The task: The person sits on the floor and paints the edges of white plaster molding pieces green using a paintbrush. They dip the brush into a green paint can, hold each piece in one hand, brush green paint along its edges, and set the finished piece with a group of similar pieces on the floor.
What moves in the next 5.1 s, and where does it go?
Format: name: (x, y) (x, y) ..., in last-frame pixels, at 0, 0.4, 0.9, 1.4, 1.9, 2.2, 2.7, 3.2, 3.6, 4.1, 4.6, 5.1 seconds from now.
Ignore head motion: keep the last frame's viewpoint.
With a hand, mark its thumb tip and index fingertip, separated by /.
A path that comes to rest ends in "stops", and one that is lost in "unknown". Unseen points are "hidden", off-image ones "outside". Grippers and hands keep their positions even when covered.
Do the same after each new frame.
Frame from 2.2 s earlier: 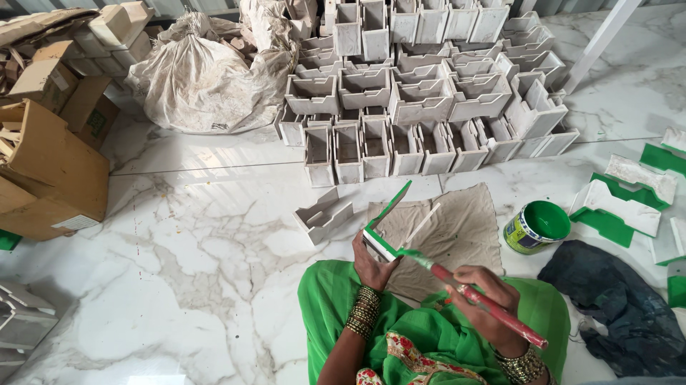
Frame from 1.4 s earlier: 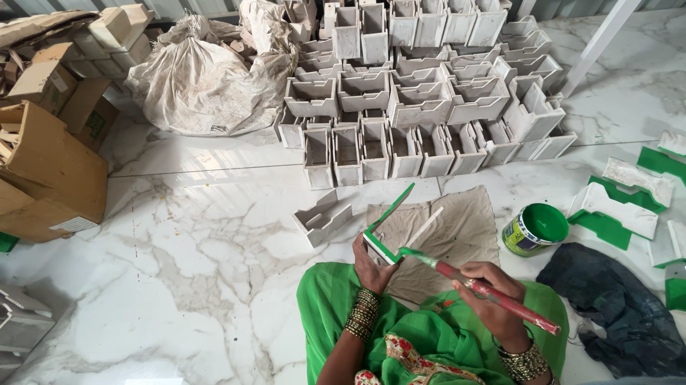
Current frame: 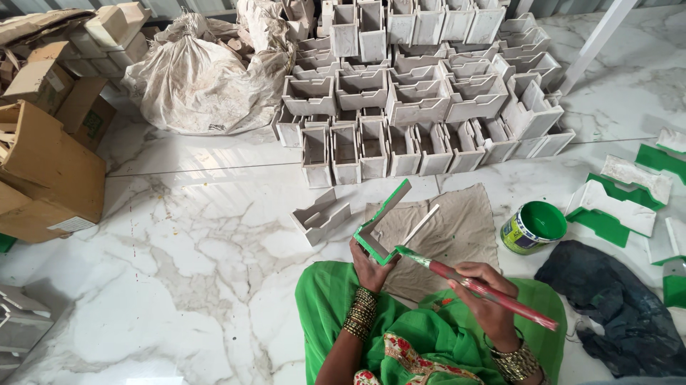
white U-shaped plaster piece with green edges: (386, 229) (386, 229) (388, 230) (388, 230) (383, 240) (383, 241) (384, 241) (384, 239) (385, 240) (389, 239) (399, 232) (401, 229)
red-handled paintbrush: (476, 287) (470, 284) (479, 290) (528, 269) (577, 234) (567, 226) (613, 262) (597, 271) (597, 275) (599, 275) (526, 284) (524, 290)
left hand: (403, 251)/(360, 224) (404, 252)/(361, 225) (407, 254)/(364, 225) (403, 254)/(358, 227) (396, 265)/(358, 236) (394, 267)/(356, 240) (395, 268)/(358, 240) (396, 264)/(358, 236) (397, 265)/(360, 237) (396, 261)/(359, 232) (366, 241)/(356, 229) (366, 245)/(359, 229)
right hand: (453, 284)/(463, 274) (448, 285)/(456, 273) (458, 283)/(471, 273) (510, 270)/(514, 260) (555, 218)/(571, 217) (544, 212)/(554, 214) (609, 246)/(616, 240) (596, 250)/(598, 242) (596, 258)/(603, 251) (599, 256)/(611, 250) (549, 289)/(543, 279) (534, 299)/(537, 289)

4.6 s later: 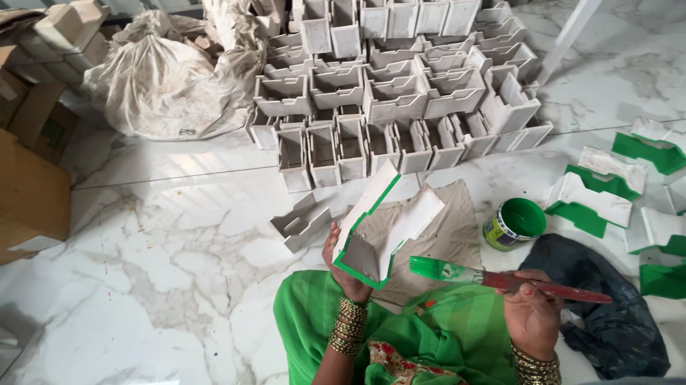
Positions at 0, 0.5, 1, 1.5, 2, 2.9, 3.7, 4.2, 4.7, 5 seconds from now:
white U-shaped plaster piece with green edges: (378, 235) (379, 233) (375, 231) (371, 229) (368, 226) (371, 218) (368, 221) stops
red-handled paintbrush: (507, 282) (504, 290) (503, 302) (503, 299) (504, 297) (479, 288) (515, 277) (523, 278) (525, 279) (535, 271)
left hand: (345, 246)/(335, 234) (345, 251)/(337, 234) (347, 248)/(333, 232) (341, 242)/(331, 229) (376, 242)/(329, 232) stops
right hand: (529, 287)/(523, 277) (514, 299)/(517, 288) (497, 311)/(513, 299) (502, 310)/(521, 301) (505, 307)/(524, 299) (479, 313)/(498, 306) (514, 286)/(532, 282) (516, 286)/(536, 281) (513, 281)/(532, 276) (526, 276)/(547, 273)

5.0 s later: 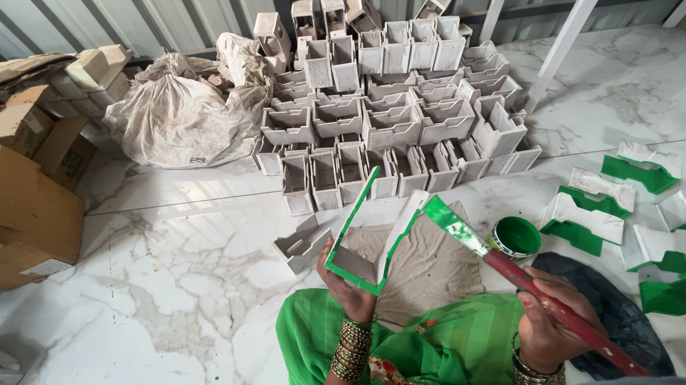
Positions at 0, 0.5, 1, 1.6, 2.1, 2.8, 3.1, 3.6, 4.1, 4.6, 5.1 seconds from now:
white U-shaped plaster piece with green edges: (370, 243) (369, 242) (370, 244) (370, 245) (366, 238) (360, 236) (357, 217) (377, 249) (384, 250) (383, 248) (388, 246)
red-handled paintbrush: (528, 284) (529, 286) (543, 285) (552, 282) (539, 293) (520, 310) (527, 303) (481, 310) (467, 312) stops
left hand: (378, 262)/(328, 247) (371, 261)/(331, 249) (369, 261)/(331, 250) (372, 259)/(331, 247) (369, 253)/(324, 243) (384, 263)/(322, 250) (363, 261)/(350, 249) (350, 256)/(336, 243) (363, 266)/(341, 250) (345, 264)/(337, 251) (352, 260)/(341, 248)
right hand: (520, 289)/(539, 285) (510, 285)/(530, 280) (524, 279)/(544, 274) (544, 284)/(565, 281) (554, 306)/(572, 300) (522, 317)/(529, 305) (539, 315)/(542, 302) (487, 326)/(491, 301) (469, 320)/(475, 298) (474, 322)/(479, 302) (480, 323)/(484, 302)

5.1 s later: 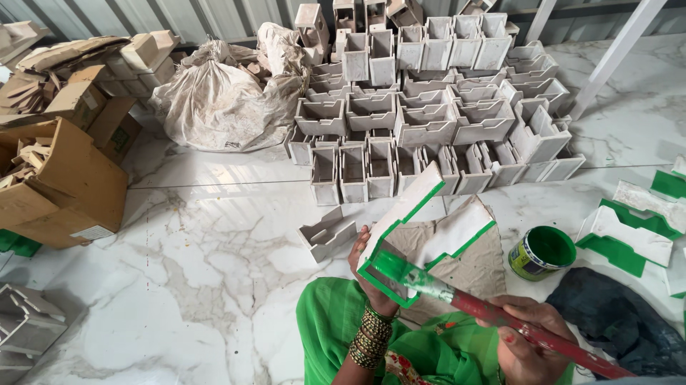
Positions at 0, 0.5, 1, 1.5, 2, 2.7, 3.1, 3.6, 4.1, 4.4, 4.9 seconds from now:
white U-shaped plaster piece with green edges: (414, 244) (418, 245) (387, 223) (412, 238) (412, 241) (360, 213) (365, 225) (396, 244) stops
red-handled paintbrush: (496, 317) (494, 313) (546, 322) (523, 296) (532, 285) (483, 313) (471, 304) (427, 292) (428, 298) (428, 290) (439, 301)
left hand: (375, 255)/(366, 241) (381, 252)/(367, 241) (394, 260)/(368, 241) (405, 259)/(364, 236) (406, 260)/(360, 241) (351, 251)/(379, 220) (351, 257)/(385, 228) (371, 276)/(417, 248) (372, 278)/(417, 247) (375, 279)/(422, 253) (371, 278)/(411, 245)
right hand: (505, 330)/(511, 310) (498, 326)/(504, 308) (570, 344)/(577, 325) (538, 324)/(552, 316) (540, 305)/(550, 297) (502, 348)/(511, 331) (486, 341)/(501, 329) (436, 324)/(448, 309) (441, 336)/(453, 322) (438, 322)/(450, 310) (458, 341)/(466, 326)

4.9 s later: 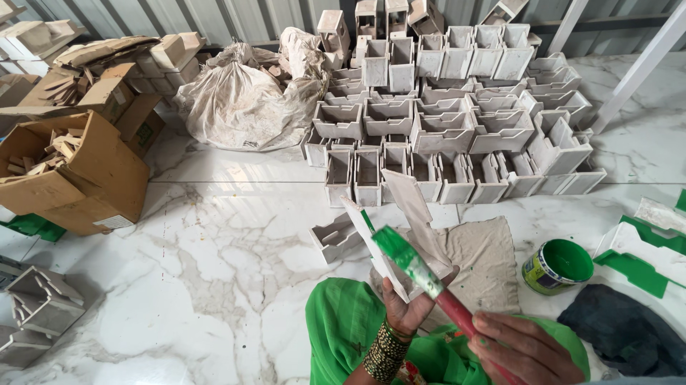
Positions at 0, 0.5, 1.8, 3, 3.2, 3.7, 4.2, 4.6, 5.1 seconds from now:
red-handled paintbrush: (451, 307) (483, 316) (517, 281) (520, 308) (514, 302) (515, 306) (522, 302) (526, 299) (539, 298)
left hand: (382, 282)/(423, 251) (379, 277)/(426, 250) (385, 277)/(433, 254) (384, 271)/(434, 253) stops
right hand: (470, 349)/(479, 333) (504, 333)/(517, 309) (520, 287)/(521, 272) (510, 313)/(522, 296) (501, 304)/(516, 290) (504, 310)/(517, 295) (512, 306)/(521, 289) (519, 305)/(527, 288) (527, 303)/(534, 291)

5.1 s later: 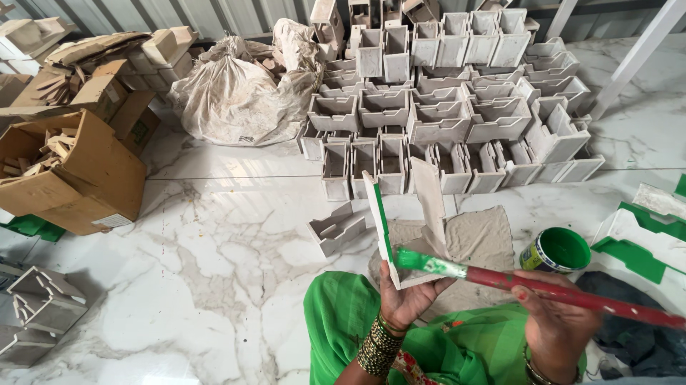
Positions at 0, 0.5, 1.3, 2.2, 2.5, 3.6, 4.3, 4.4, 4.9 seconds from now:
white U-shaped plaster piece with green edges: (409, 236) (409, 237) (410, 233) (414, 230) (413, 230) (407, 241) (414, 260) stops
red-handled paintbrush: (536, 287) (540, 288) (550, 284) (541, 299) (548, 310) (573, 295) (572, 275) (562, 272) (580, 283)
left hand: (380, 262)/(426, 251) (381, 263)/(425, 254) (382, 265)/(410, 255) (381, 251)/(422, 247) (382, 248)/(426, 247) (375, 251)/(428, 244) (382, 264)/(436, 268) stops
right hand: (524, 292)/(531, 280) (539, 293)/(544, 286) (543, 284)/(550, 282) (523, 299)/(531, 289) (538, 309)/(546, 301) (599, 314)/(606, 311) (576, 286)/(587, 274) (565, 282)/(576, 271) (572, 289)/(587, 279)

